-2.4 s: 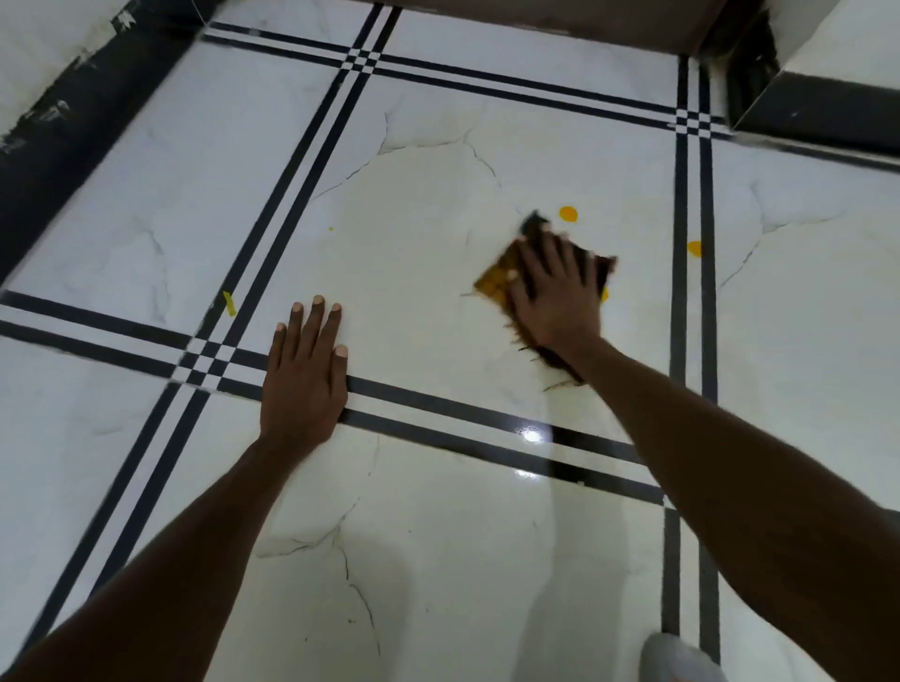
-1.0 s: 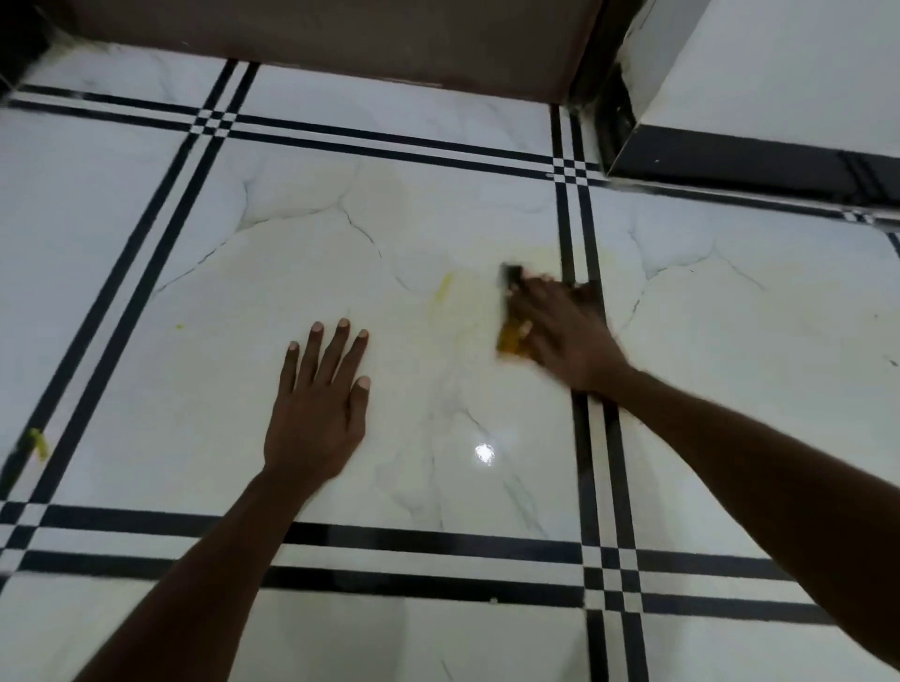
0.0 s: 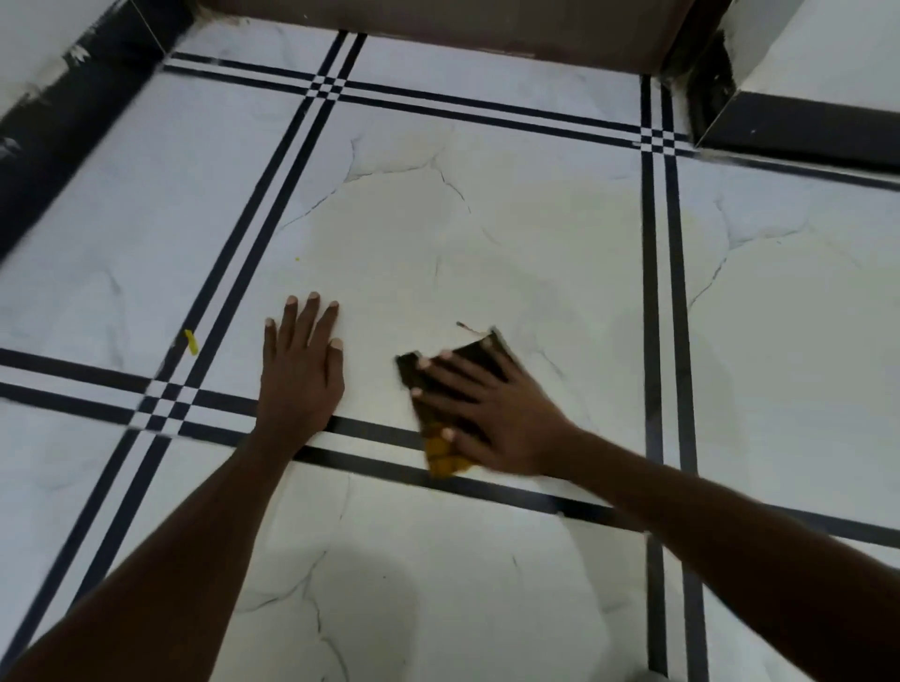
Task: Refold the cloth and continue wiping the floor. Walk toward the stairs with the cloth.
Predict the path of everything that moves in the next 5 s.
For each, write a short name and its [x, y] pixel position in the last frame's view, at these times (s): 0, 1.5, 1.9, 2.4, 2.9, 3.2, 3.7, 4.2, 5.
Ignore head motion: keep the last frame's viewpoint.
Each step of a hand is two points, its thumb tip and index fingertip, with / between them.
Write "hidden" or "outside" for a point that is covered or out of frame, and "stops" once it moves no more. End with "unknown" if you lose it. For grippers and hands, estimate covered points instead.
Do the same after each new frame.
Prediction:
dark green and yellow plaid cloth: [454, 394] [456, 288] [435, 212] hidden hidden hidden hidden hidden hidden
left hand: [332, 342]/[328, 305] [434, 253]/[420, 234] [391, 145]/[370, 126] unknown
right hand: [447, 424]/[420, 383] [485, 301]/[485, 302] [477, 178]/[458, 176] unknown

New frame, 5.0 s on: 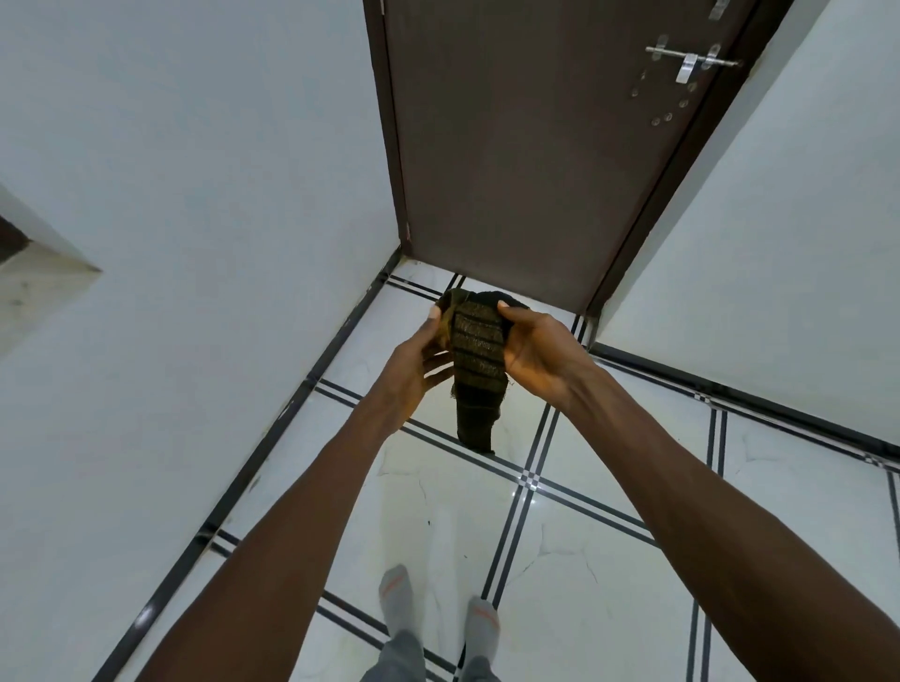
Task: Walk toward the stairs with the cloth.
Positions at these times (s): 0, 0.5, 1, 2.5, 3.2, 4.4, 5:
dark green and yellow plaid cloth: [477, 359] [460, 360] [473, 374] [479, 363] [459, 376] hidden hidden
left hand: [436, 317]/[460, 328] [437, 320]/[430, 331] [454, 356]/[449, 326] [462, 340]/[448, 307] [417, 362]/[413, 366] unknown
right hand: [498, 315]/[479, 307] [490, 348]/[506, 330] [521, 376]/[512, 350] [520, 382]/[513, 337] [495, 347]/[481, 347] unknown

